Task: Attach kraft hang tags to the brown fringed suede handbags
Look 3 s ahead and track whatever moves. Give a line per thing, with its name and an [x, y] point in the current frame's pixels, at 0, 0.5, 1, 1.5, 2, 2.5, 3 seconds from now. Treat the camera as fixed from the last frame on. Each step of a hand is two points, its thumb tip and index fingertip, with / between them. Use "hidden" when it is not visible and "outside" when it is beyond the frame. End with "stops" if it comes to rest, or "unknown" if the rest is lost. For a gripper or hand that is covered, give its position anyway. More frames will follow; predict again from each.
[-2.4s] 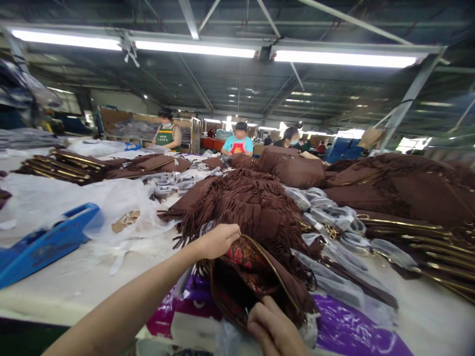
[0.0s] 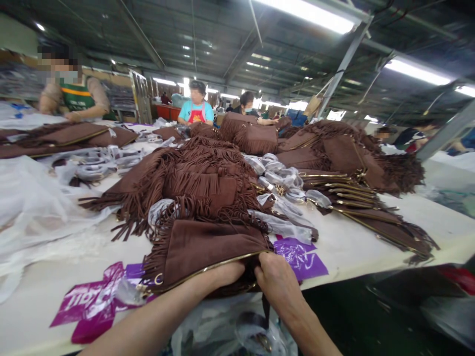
right hand: [265, 265]/[258, 269] [264, 258]/[259, 267] [273, 231]/[260, 225] [296, 238]/[282, 236] [286, 256]/[277, 259] [289, 269]/[283, 268] [282, 269]/[275, 272]

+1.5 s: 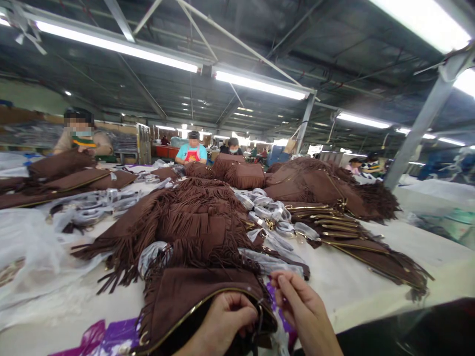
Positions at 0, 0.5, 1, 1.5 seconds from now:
right hand: [277, 276]/[267, 276] [268, 295]/[263, 301] [271, 310]/[270, 312] [265, 310]/[263, 317]

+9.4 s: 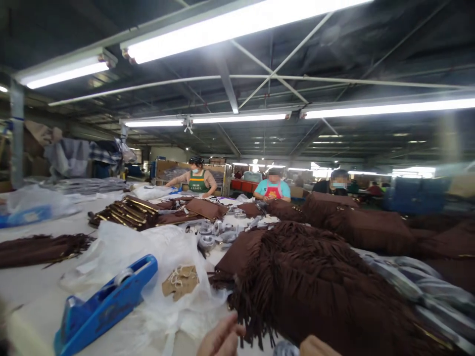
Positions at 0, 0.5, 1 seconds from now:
left hand: [230, 338]/[234, 318] outside outside

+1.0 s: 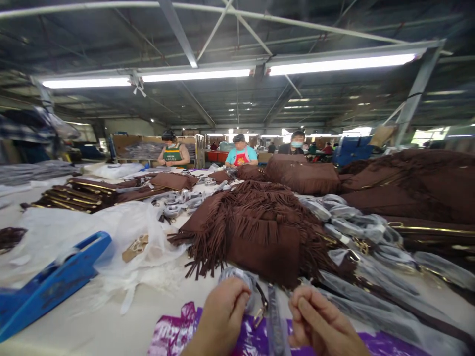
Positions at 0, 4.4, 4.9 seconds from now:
brown fringed suede handbag: [263, 247] [287, 255] [284, 257]
thin plastic tag fastener: hidden [288, 277] [277, 268]
left hand: [248, 300]/[256, 308] [243, 243]/[236, 250] [237, 246]/[234, 252]

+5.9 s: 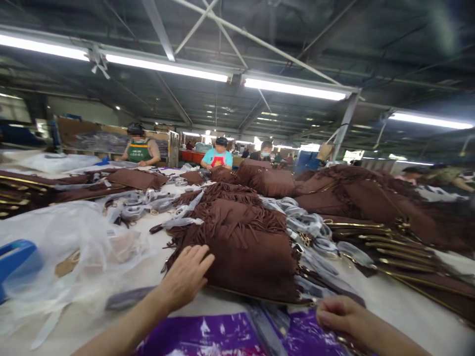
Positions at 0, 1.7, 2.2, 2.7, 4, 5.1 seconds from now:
left hand: [206, 279]/[213, 265] [203, 265]/[220, 253] [199, 269]/[214, 255] [211, 257]/[211, 262] [214, 267]/[214, 274] [211, 261]/[212, 257]

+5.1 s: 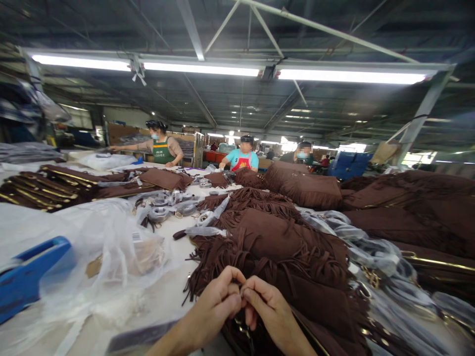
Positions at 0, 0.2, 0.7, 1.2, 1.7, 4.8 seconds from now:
brown fringed suede handbag: [282, 307] [283, 309] [283, 309] [286, 314] [284, 315] [271, 330]
left hand: [244, 299]/[245, 292] [246, 301]/[247, 295] [244, 298]/[246, 297] [239, 300]/[244, 296] [237, 297]/[241, 303] outside/[259, 355]
right hand: [242, 289]/[244, 307] [242, 287]/[244, 306] [241, 289]/[244, 308] [244, 298]/[253, 321] [245, 293]/[251, 320] outside

